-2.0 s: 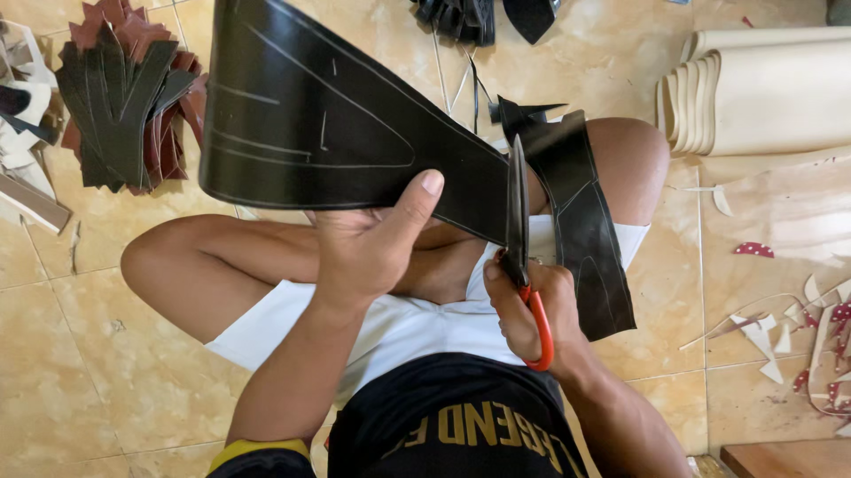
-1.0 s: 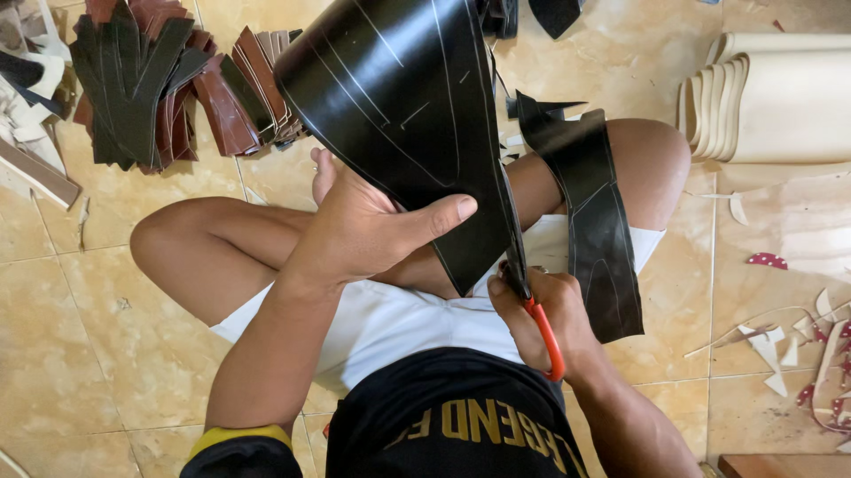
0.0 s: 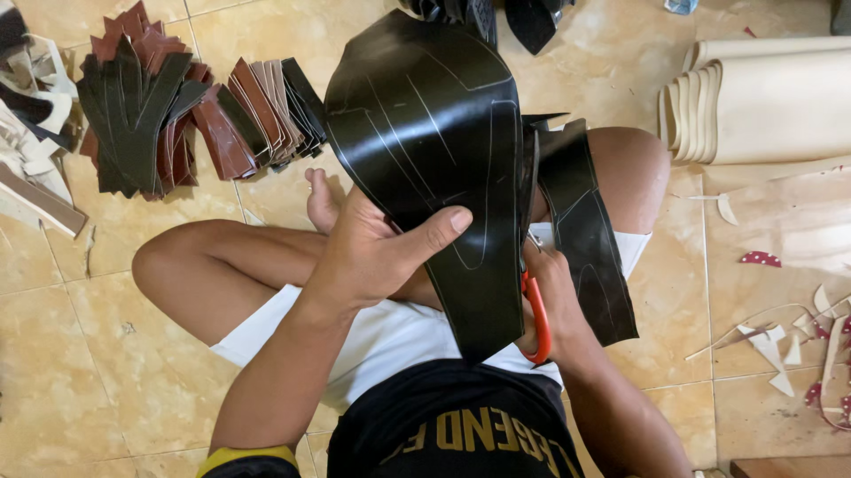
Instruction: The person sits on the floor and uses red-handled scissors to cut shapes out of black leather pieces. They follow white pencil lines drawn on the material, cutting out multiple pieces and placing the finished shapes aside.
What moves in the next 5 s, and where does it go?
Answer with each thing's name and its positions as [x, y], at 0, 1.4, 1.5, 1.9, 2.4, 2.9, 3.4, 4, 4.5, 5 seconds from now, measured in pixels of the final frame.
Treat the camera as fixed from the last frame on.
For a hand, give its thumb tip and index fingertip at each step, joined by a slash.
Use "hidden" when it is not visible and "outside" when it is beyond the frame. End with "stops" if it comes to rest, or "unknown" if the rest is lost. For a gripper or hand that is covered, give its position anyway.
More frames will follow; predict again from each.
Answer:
red-handled scissors: [531, 279] [525, 304] [526, 305] [525, 311] [528, 306] [480, 275] [474, 272] [484, 271] [480, 278] [491, 308]
black leather sheet with white lines: [439, 159] [413, 232] [412, 226] [419, 226] [423, 219] [502, 121] [445, 112] [428, 97] [416, 117] [394, 134]
left hand: [462, 219]/[465, 175] [390, 299]/[396, 273] [385, 296]/[409, 223] [379, 302]/[406, 229] [378, 288]/[404, 205] [466, 215]/[426, 160] [411, 195]/[381, 119] [426, 213]/[399, 132] [426, 223]/[397, 128] [390, 197]/[355, 102]
right hand: [491, 287]/[491, 262] [500, 317]/[502, 303] [502, 318]/[507, 305] [503, 329]/[509, 320] [507, 325]/[525, 330] [457, 268]/[443, 281] [450, 289]/[454, 278] [458, 281]/[470, 304] [445, 276]/[452, 272] [456, 302]/[446, 294]

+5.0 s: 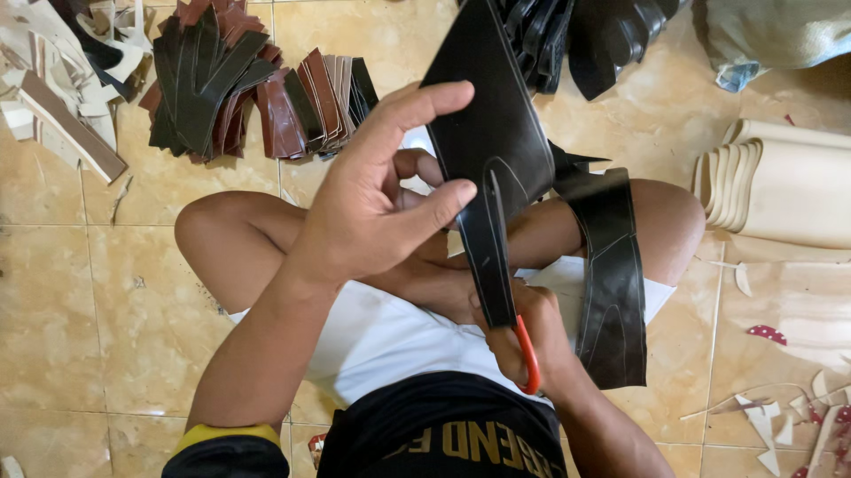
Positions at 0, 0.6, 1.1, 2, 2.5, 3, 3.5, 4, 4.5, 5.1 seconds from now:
red-handled scissors: [521, 325] [509, 341] [521, 392] [562, 407] [540, 408] [536, 401] [534, 406] [529, 411] [522, 346] [517, 356]
black leather sheet with white lines: [492, 139] [447, 278] [488, 307] [523, 248] [490, 250] [501, 209] [500, 211] [498, 205] [519, 197] [489, 190]
left hand: [468, 196]/[467, 102] [394, 264]/[421, 158] [443, 362]/[517, 279] [512, 346]/[488, 237] [477, 277]/[464, 171] [481, 299]/[470, 196] [477, 247]/[456, 156] [483, 262]/[475, 173] [484, 260]/[478, 174] [451, 258]/[480, 161]
right hand: [488, 312]/[478, 303] [487, 371]/[500, 382] [522, 425]/[516, 435] [507, 409]/[502, 379] [498, 392]/[511, 414] [490, 363]/[490, 356] [488, 359]/[489, 341] [481, 339]/[483, 322] [487, 341]/[488, 330] [492, 367]/[493, 354]

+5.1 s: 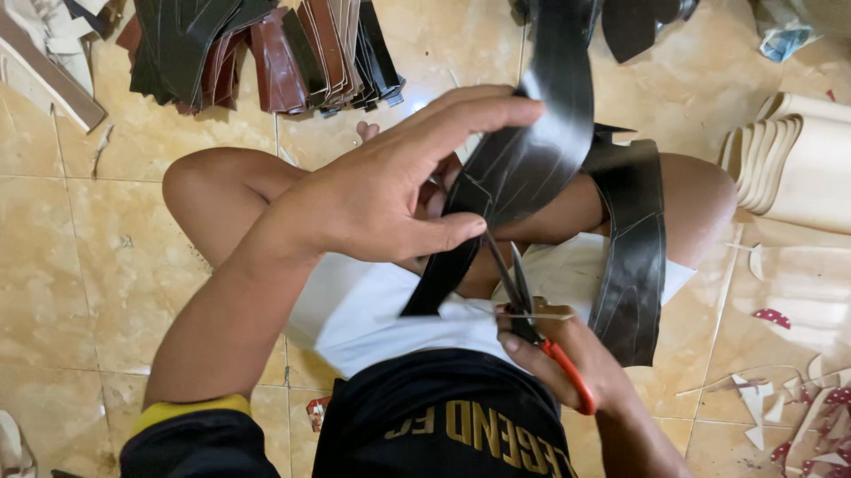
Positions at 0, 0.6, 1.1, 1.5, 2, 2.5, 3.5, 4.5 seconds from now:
red-handled scissors: [529, 329] [554, 324] [708, 283] [820, 360] [665, 320] [533, 268] [689, 265] [553, 337]
black leather sheet with white lines: [532, 153] [614, 193] [705, 139] [729, 280] [546, 276] stops
V-shaped black leather cutout: hidden hidden [562, 267] [565, 311] [416, 281] [455, 219] [565, 205] [489, 182]
left hand: [474, 227]/[522, 116] [481, 277]/[563, 176] [590, 257]/[617, 117] [608, 275]/[621, 162] [435, 229]/[459, 121] [455, 198]/[453, 104] [483, 259]/[507, 222] [483, 202]/[488, 173]
right hand: [503, 340]/[503, 325] [537, 329]/[555, 342] [704, 342]/[663, 256] [727, 327]/[747, 340] [644, 321]/[664, 325] [515, 278]/[532, 248] [608, 229]/[619, 212] [511, 318]/[536, 330]

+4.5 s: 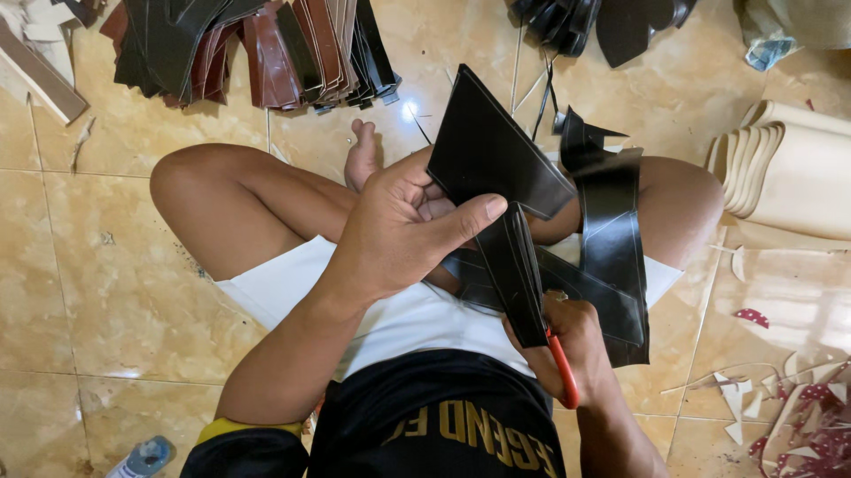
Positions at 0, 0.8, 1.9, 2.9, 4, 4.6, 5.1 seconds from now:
red-handled scissors: [552, 339] [544, 328] [562, 326] [636, 305] [646, 291] [597, 355] [532, 292]
black leather sheet with white lines: [558, 281] [558, 281] [558, 281] [536, 283] [569, 293] [538, 134] [573, 153]
V-shaped black leather cutout: [492, 186] [494, 183] [509, 196] [231, 70] stops
left hand: [490, 206]/[494, 177] [483, 212]/[475, 167] [496, 219]/[490, 202] [495, 287]/[503, 236] [554, 300]/[574, 256] [489, 157]/[456, 52] [524, 223]/[524, 137]
right hand: [510, 321]/[535, 332] [518, 330]/[533, 337] [541, 321]/[563, 349] [606, 292]/[616, 300] [629, 306]/[661, 294] [566, 346]/[563, 344] [504, 304]/[512, 293]

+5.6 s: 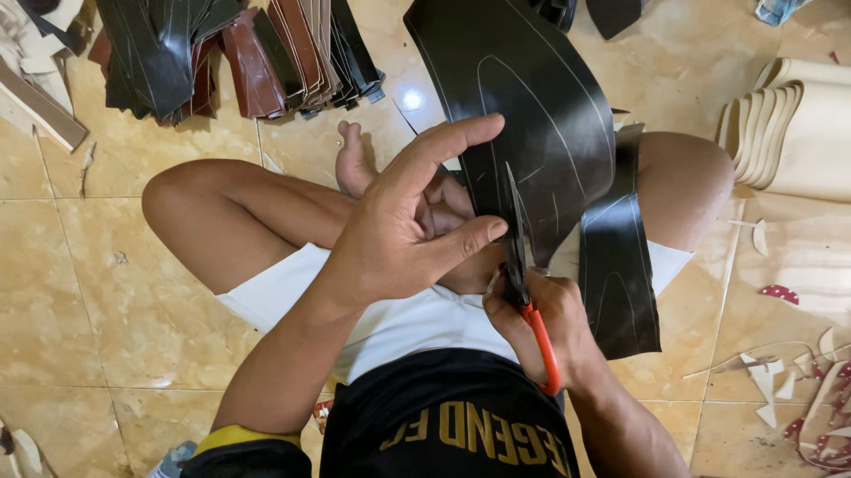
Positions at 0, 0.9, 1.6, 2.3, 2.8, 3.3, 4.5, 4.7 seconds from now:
red-handled scissors: [520, 285] [523, 295] [540, 298] [530, 341] [540, 342] [529, 347] [520, 278] [519, 272]
black leather sheet with white lines: [532, 126] [499, 118] [492, 155] [469, 280] [521, 202] [503, 182] [528, 162] [529, 163]
left hand: [496, 228]/[488, 132] [500, 227]/[490, 123] [459, 207]/[452, 145] [450, 298]/[515, 213] [476, 290]/[472, 185] [472, 270]/[440, 164] [490, 230]/[469, 133] [491, 234]/[466, 147]
right hand: [496, 300]/[500, 301] [489, 293]/[497, 296] [490, 296]/[490, 296] [534, 375]/[530, 384] [525, 378]/[504, 366] [480, 342]/[486, 346] [487, 276]/[471, 265] [482, 281]/[470, 261]

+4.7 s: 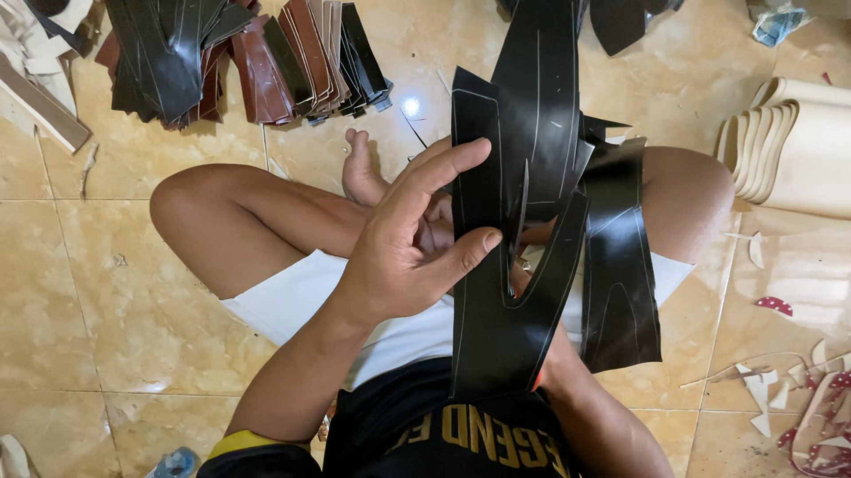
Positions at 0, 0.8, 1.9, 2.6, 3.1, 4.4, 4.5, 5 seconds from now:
red-handled scissors: [521, 279] [540, 279] [607, 394] [552, 312] [513, 321] [533, 305] [533, 303] [529, 336]
black leather sheet with white lines: [532, 173] [587, 154] [693, 267] [650, 267] stops
V-shaped black leather cutout: hidden hidden [582, 337] [425, 252] [426, 207] [489, 156] [486, 153] [467, 178]
left hand: [497, 242]/[474, 158] [521, 260]/[524, 175] [576, 323]/[624, 302] [412, 214]/[372, 140] [436, 240]/[433, 176] [509, 252]/[495, 168] [508, 249]/[495, 167] [443, 207]/[388, 131]
right hand: [485, 287]/[473, 268] [502, 293]/[499, 280] [583, 391]/[575, 378] [532, 321]/[539, 336] [490, 331]/[493, 329] [495, 302]/[510, 290] [498, 303]/[512, 294] [494, 337]/[494, 349]

